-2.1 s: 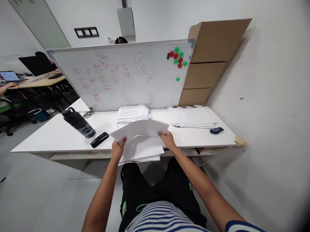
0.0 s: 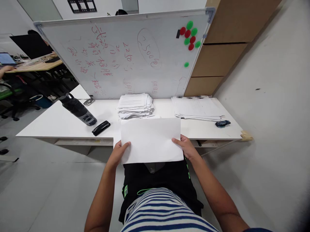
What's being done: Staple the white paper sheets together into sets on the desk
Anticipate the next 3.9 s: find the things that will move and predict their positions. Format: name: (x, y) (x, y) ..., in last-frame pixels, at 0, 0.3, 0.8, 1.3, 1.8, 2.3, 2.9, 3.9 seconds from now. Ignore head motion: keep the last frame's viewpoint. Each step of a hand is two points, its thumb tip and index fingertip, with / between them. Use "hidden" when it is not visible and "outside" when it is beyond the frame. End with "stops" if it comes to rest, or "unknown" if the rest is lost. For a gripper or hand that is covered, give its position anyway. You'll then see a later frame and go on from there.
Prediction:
set of white paper sheets: (152, 140) (150, 142) (156, 140) (164, 143) (160, 146) (157, 139) stops
black stapler: (101, 128) (101, 128) (101, 128) (108, 127) (130, 132) (138, 128) (139, 128) (136, 129)
left hand: (130, 142)/(130, 141) (130, 143)/(129, 142) (114, 133)/(113, 133) (109, 129)/(107, 127) (131, 134)/(131, 130) (137, 132)/(139, 127) (152, 120)/(151, 120) (145, 120)/(147, 119)
right hand: (173, 139)/(171, 136) (171, 141)/(170, 138) (176, 145)/(174, 143) (182, 152)/(180, 150) (180, 153)/(177, 151) (176, 143)/(174, 142) (176, 146)/(174, 144) (172, 151)/(170, 152)

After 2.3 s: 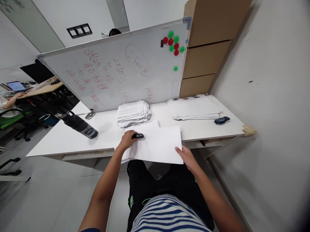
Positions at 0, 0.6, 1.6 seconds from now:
left hand: (137, 139)/(138, 134) (149, 126)/(149, 126) (142, 127)/(145, 125)
right hand: (175, 147)/(173, 146) (175, 150)/(174, 148) (172, 155)/(171, 156)

